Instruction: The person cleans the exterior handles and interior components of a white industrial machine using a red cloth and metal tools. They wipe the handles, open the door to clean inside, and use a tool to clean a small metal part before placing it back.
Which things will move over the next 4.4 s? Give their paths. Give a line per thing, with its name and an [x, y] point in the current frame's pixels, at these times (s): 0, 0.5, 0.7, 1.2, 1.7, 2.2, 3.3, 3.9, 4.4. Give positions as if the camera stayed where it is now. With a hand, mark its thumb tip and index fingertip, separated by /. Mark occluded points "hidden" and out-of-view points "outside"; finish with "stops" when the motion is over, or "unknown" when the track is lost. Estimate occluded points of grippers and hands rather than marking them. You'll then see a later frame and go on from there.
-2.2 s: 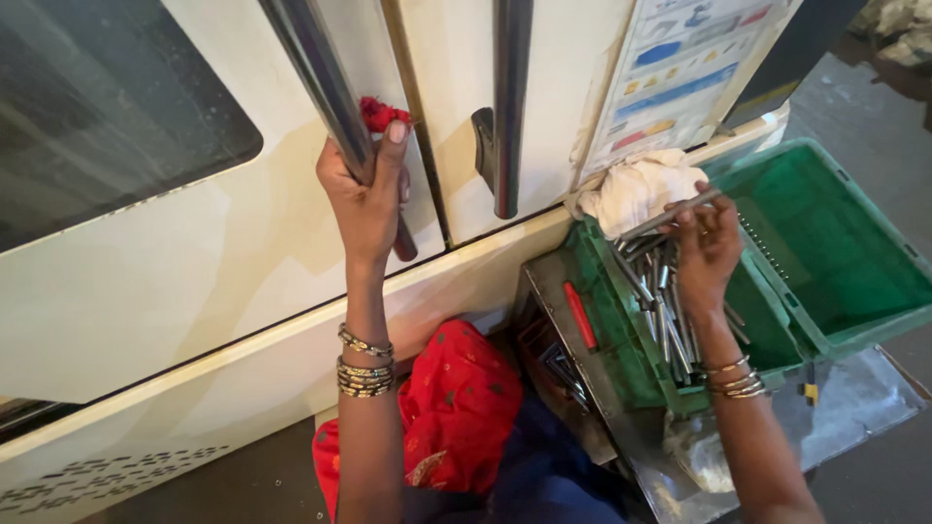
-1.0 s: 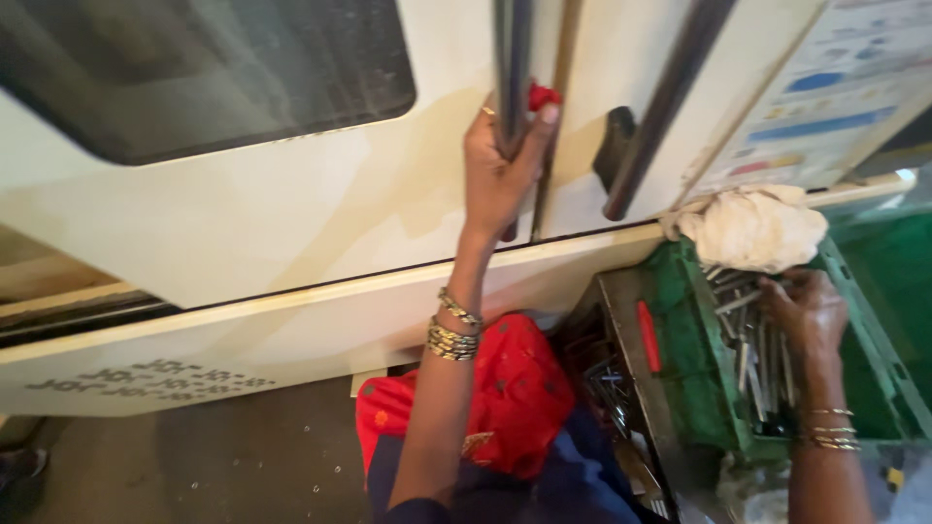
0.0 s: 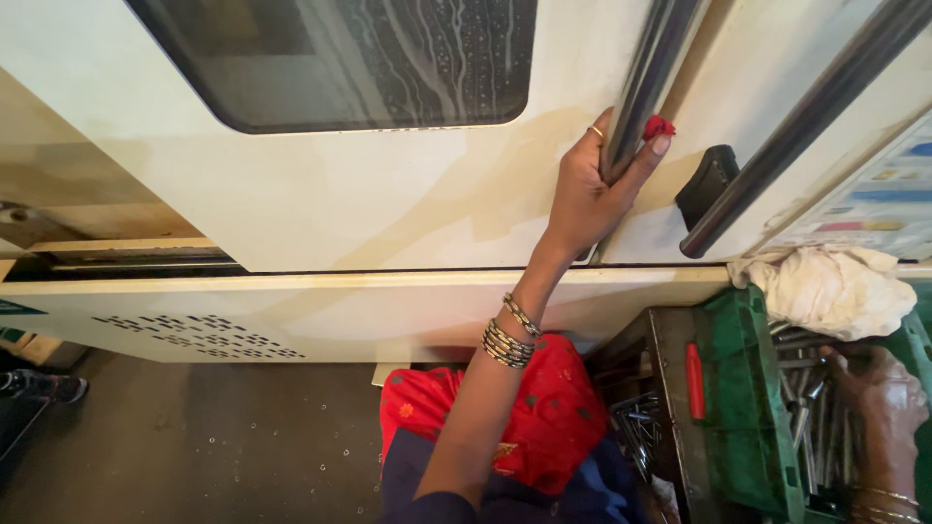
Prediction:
left hand: [663, 144]/[659, 128] [660, 145]/[654, 125] [660, 146]/[655, 128] [663, 149]/[658, 141] [662, 145]/[655, 136] [658, 148]/[654, 135] [663, 144]/[657, 131] [656, 149]/[644, 127] [625, 216]/[572, 171]
right hand: [819, 349]/[851, 357] [821, 348]/[847, 356] [814, 342]/[844, 352] [802, 335]/[819, 349] [814, 333]/[827, 350] [806, 333]/[823, 353] [872, 309]/[874, 308] [842, 393]/[856, 373] [661, 258]/[671, 242]

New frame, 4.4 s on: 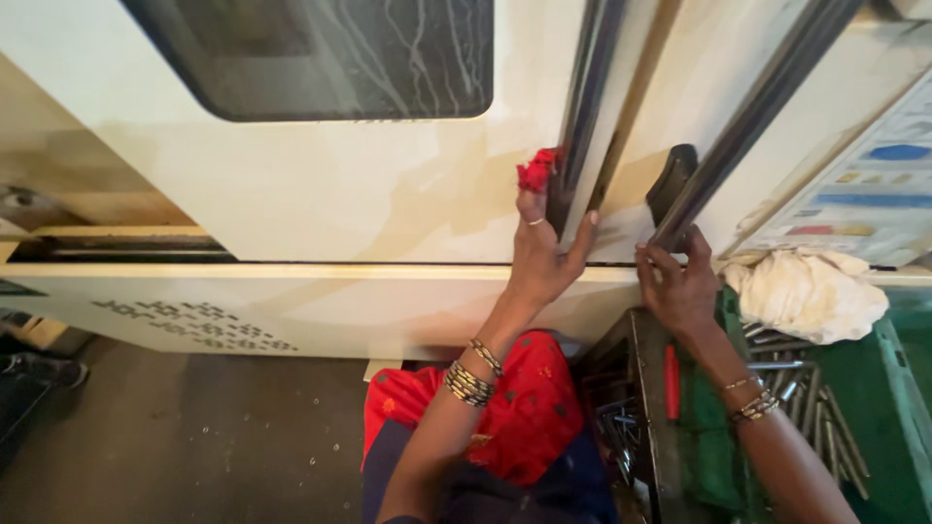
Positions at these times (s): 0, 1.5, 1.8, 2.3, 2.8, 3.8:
white rag: [804, 294] [703, 339] [793, 353] [788, 315] [787, 312] [769, 310]
left hand: [595, 211]/[544, 166] [703, 376]/[715, 327] [749, 512]/[760, 389] [655, 494]/[661, 366] [567, 384]/[555, 299] [650, 99]/[670, 81]
right hand: [637, 257]/[646, 241] [693, 361]/[695, 326] [786, 327]/[793, 315] [797, 330]/[813, 295] [781, 320]/[811, 297] [773, 308]/[791, 296]

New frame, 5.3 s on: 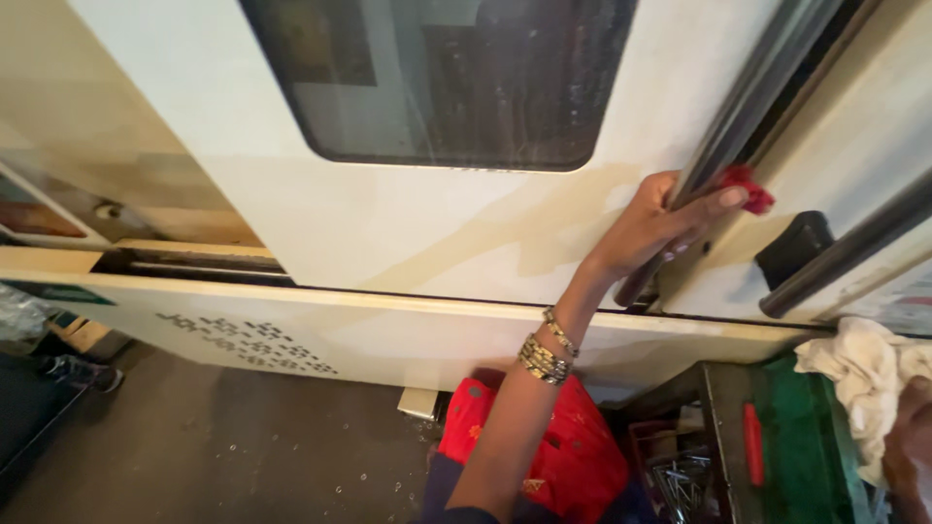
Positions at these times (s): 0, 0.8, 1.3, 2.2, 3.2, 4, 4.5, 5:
white sliding machine door with window: [449, 183] [374, 182] [261, 203] [200, 191] [174, 194] [167, 196] stops
white rag: [868, 378] [817, 370] stops
shiny steel rod: hidden hidden hidden hidden [479, 27] [495, 30] [500, 28] [505, 34]
left hand: [729, 202]/[704, 227] [634, 194]/[616, 196] [482, 106]/[461, 147] [349, 91]/[351, 95] [316, 93]/[320, 102] [317, 96]/[321, 122] [319, 101]/[320, 114] [317, 107]/[319, 135]
right hand: [880, 386]/[898, 375] outside [817, 408]/[851, 388] [499, 19]/[501, 30] [488, 23]/[490, 34] [503, 14]/[497, 35] [516, 20]/[505, 31] [522, 25]/[513, 29]

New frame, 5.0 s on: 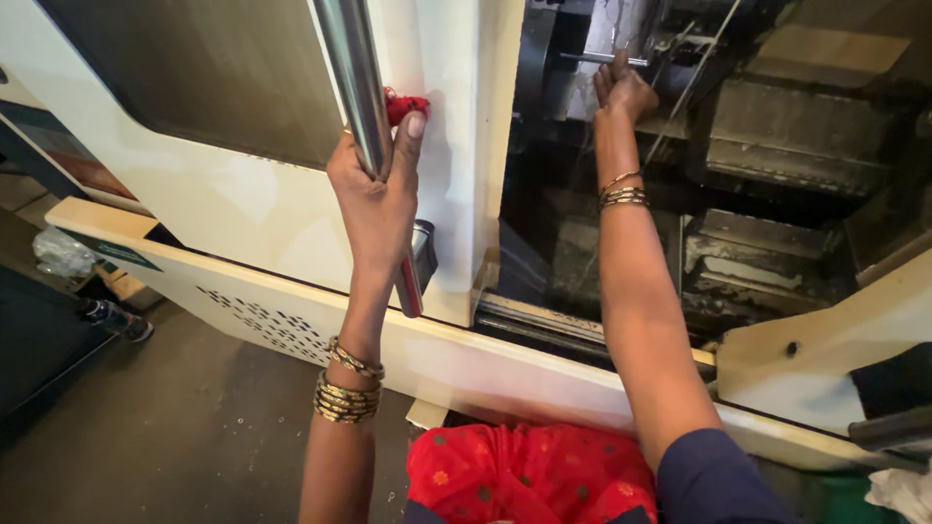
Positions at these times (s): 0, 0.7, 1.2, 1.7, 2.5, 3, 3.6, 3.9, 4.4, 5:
white sliding machine door with window: [240, 178] [231, 166] [289, 183] [406, 229] [838, 353] [919, 377] [711, 301] [736, 312] stops
white rag: [903, 492] [903, 492] [903, 492] [903, 492] [903, 492] outside outside outside outside outside
left hand: [418, 115]/[411, 142] [410, 112]/[405, 135] [403, 99]/[409, 119] [451, 92]/[456, 125] [886, 214]/[837, 190] [925, 241]/[884, 213] [790, 306]/[731, 242] outside/[748, 474] outside [641, 474]/[669, 512]
right hand: [626, 53]/[615, 56] [616, 47]/[605, 62] [570, 245]/[582, 201] outside outside outside outside outside outside outside

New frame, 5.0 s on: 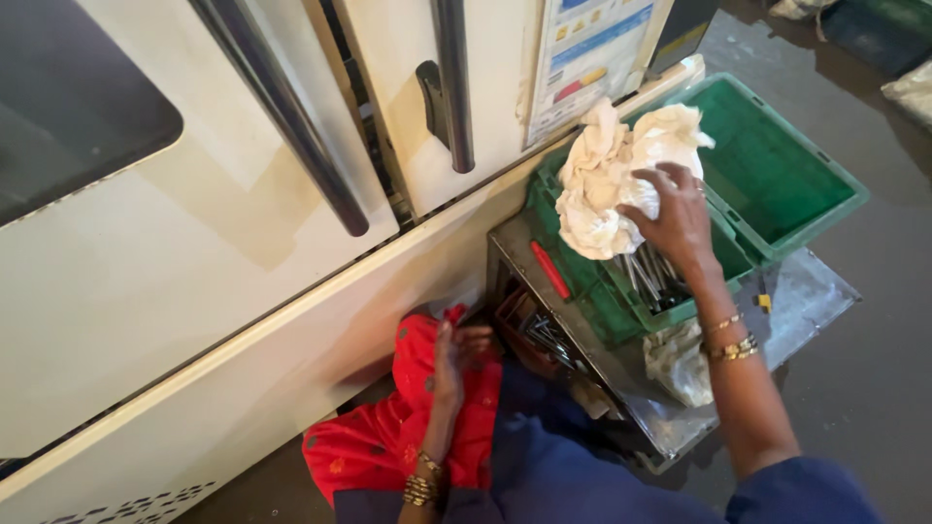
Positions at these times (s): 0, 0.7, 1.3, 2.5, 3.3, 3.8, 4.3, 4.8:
white sliding machine door with window: [146, 204] [146, 204] [146, 204] [146, 204] [146, 204] outside outside outside
left hand: [445, 325]/[483, 327] [432, 344]/[447, 342] [427, 346]/[442, 348] [434, 346]/[460, 347] [329, 264]/[275, 243] [274, 29]/[287, 30] [305, 79]/[320, 37] [297, 102]/[321, 69]
right hand: [626, 212]/[640, 175] [623, 261]/[635, 249] [683, 220]/[699, 210] [638, 247]/[651, 246] [620, 182]/[635, 180] [437, 252]/[442, 240] [448, 276]/[455, 267] [447, 280]/[460, 271]

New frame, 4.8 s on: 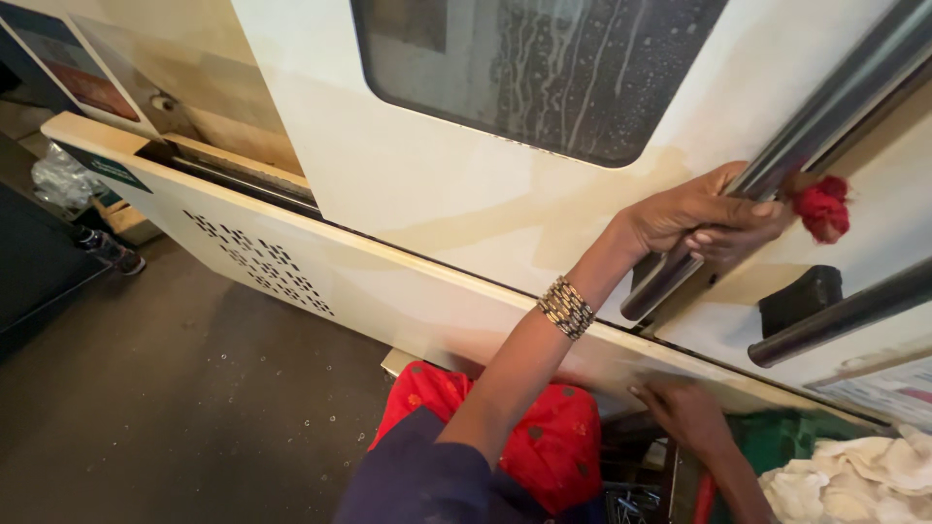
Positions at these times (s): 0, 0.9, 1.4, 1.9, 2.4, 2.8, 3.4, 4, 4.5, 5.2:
white sliding machine door with window: [481, 156] [488, 160] [481, 163] [481, 163] [475, 161] [476, 162] [474, 162] [471, 162] [470, 159] [462, 155]
left hand: [758, 212]/[801, 204] [743, 216]/[738, 234] [738, 217]/[758, 230] [733, 214]/[767, 221] [729, 215]/[757, 228] [729, 214]/[767, 222] [727, 216]/[780, 216] [720, 216]/[780, 205] [725, 212]/[780, 204] [731, 216]/[779, 222]

